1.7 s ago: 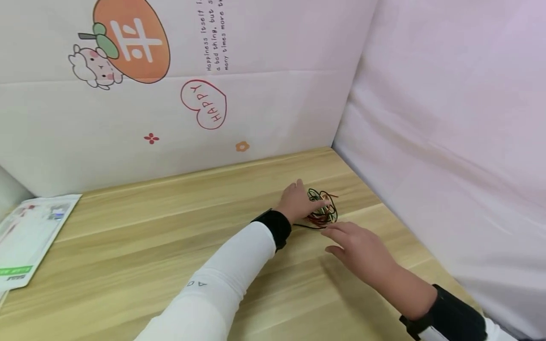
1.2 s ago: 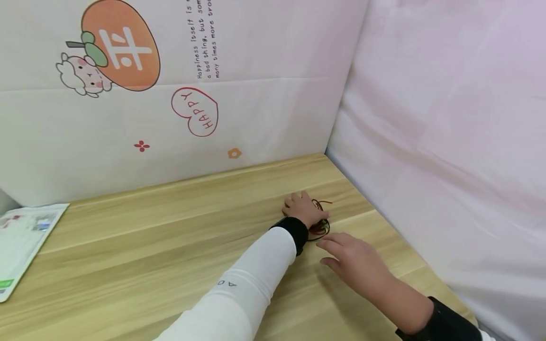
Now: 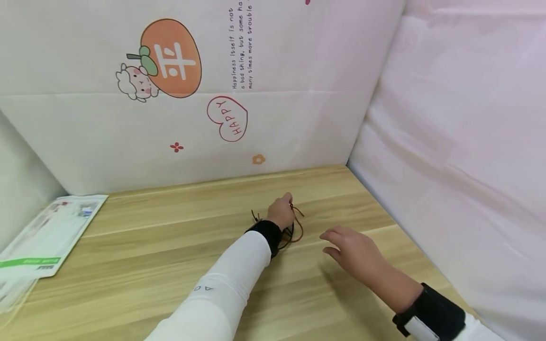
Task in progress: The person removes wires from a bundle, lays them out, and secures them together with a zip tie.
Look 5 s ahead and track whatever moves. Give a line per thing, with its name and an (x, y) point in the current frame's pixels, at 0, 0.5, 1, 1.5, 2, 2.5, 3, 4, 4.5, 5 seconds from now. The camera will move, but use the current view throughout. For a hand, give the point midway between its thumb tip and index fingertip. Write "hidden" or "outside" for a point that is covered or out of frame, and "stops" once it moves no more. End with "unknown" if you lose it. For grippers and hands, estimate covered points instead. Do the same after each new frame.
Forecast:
tangled bundle of colored wires: (288, 231) (258, 230) (227, 236) (204, 239) (197, 249) (192, 259) (180, 266) (185, 266) (140, 268) (115, 265)
short red wire: hidden hidden (249, 217) (228, 219) (224, 220) (220, 222) (217, 221) (220, 220) (226, 222) (229, 220)
left hand: (296, 207) (275, 208) (253, 209) (234, 209) (225, 224) (223, 229) (207, 235) (225, 228) (180, 238) (158, 241)
right hand: (328, 245) (304, 227) (264, 214) (239, 216) (240, 216) (245, 213) (251, 205) (246, 206) (254, 205) (257, 204)

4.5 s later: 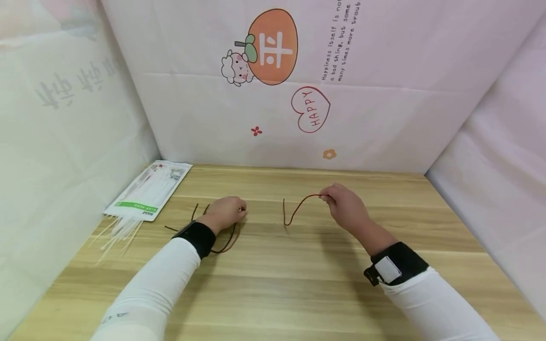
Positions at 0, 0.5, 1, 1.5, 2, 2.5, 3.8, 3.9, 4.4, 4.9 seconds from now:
tangled bundle of colored wires: (218, 233) (199, 226) (197, 219) stops
short red wire: (296, 209) (301, 208) (298, 200) (308, 198) (309, 197) (310, 204) (301, 210) (302, 212) (302, 218) (296, 220)
left hand: (250, 215) (231, 214) (295, 197) (305, 210) (292, 210) (277, 212) (264, 207) (265, 208) (273, 203) (243, 186)
right hand: (326, 198) (330, 198) (321, 196) (331, 195) (342, 192) (353, 204) (343, 212) (343, 213) (340, 210) (329, 206)

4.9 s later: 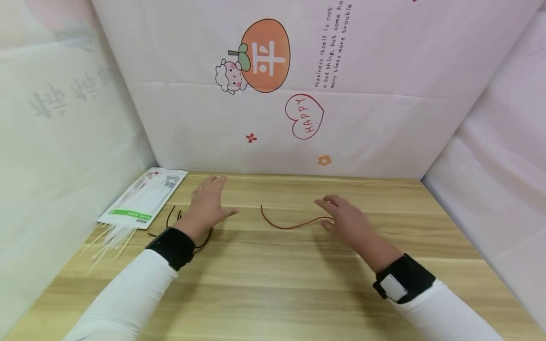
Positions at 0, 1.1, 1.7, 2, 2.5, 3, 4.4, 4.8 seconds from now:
tangled bundle of colored wires: (193, 233) (209, 218) (214, 218) (219, 215) (235, 221) (248, 234) (238, 238) (240, 241)
long red wire: hidden hidden hidden hidden (225, 252) (243, 258) (244, 249) (246, 254)
left hand: (237, 193) (219, 220) (218, 221) (223, 216) (254, 215) (271, 225) (264, 225) (267, 227)
right hand: (323, 213) (291, 237) (298, 236) (301, 235) (298, 226) (281, 222) (300, 217) (296, 225)

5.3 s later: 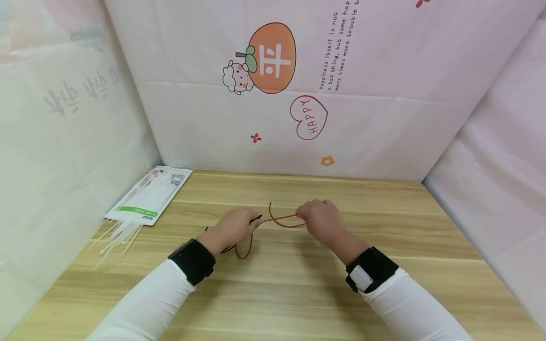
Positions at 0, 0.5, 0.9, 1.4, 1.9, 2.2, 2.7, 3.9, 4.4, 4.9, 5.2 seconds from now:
tangled bundle of colored wires: (240, 240) (222, 237) (218, 240) (214, 242) (197, 246) (196, 246) (174, 235) (175, 238) (173, 228) (172, 226) (174, 216)
long red wire: (262, 222) (263, 220) (264, 217) (266, 218) (268, 219) (268, 217) (273, 216) (280, 212) (281, 210) (287, 204) (288, 200)
left hand: (264, 227) (256, 226) (253, 225) (251, 219) (235, 228) (233, 224) (225, 224) (219, 225) (216, 224) stops
right hand: (302, 217) (310, 217) (315, 215) (323, 215) (341, 216) (342, 212) (354, 209) (369, 198) (372, 198) (379, 193) (380, 187)

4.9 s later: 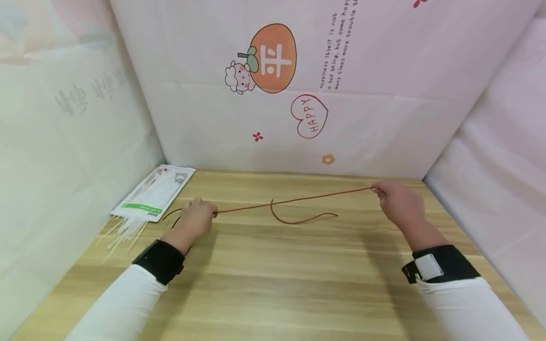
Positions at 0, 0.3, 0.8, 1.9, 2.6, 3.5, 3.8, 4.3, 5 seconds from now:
tangled bundle of colored wires: (177, 222) (179, 212) (175, 214) (175, 235) (171, 238) (171, 238) (160, 242) (160, 244) (160, 224)
long red wire: (288, 201) (289, 197) (288, 197) (292, 197) (298, 199) (301, 201) (298, 201) (313, 212) (326, 222)
left hand: (218, 218) (217, 217) (215, 217) (202, 217) (194, 220) (190, 219) (178, 220) (172, 223) (221, 204)
right hand: (378, 190) (379, 184) (377, 183) (395, 180) (411, 186) (410, 190) (418, 191) (438, 191) (439, 189)

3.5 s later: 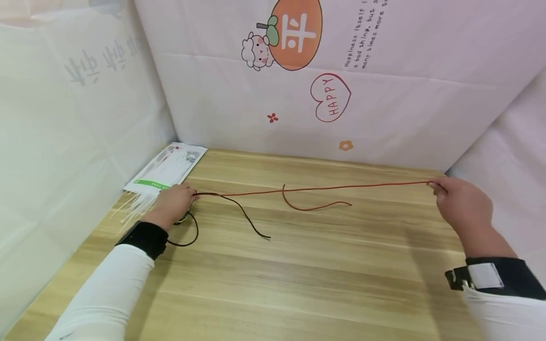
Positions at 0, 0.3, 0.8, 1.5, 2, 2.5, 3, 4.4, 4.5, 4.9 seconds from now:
tangled bundle of colored wires: (182, 218) (171, 221) (171, 223) (176, 201) stops
long red wire: (316, 189) (313, 188) (327, 200) (341, 212) (353, 214) (354, 196) (348, 186) (321, 185) (319, 184) (311, 189)
left hand: (201, 200) (189, 200) (183, 202) (232, 186) (289, 227) (271, 208) (248, 192) (212, 173) stops
right hand: (436, 184) (445, 186) (468, 187) (471, 186) (485, 184) (499, 188) (490, 185) (448, 194) (444, 196) (427, 201)

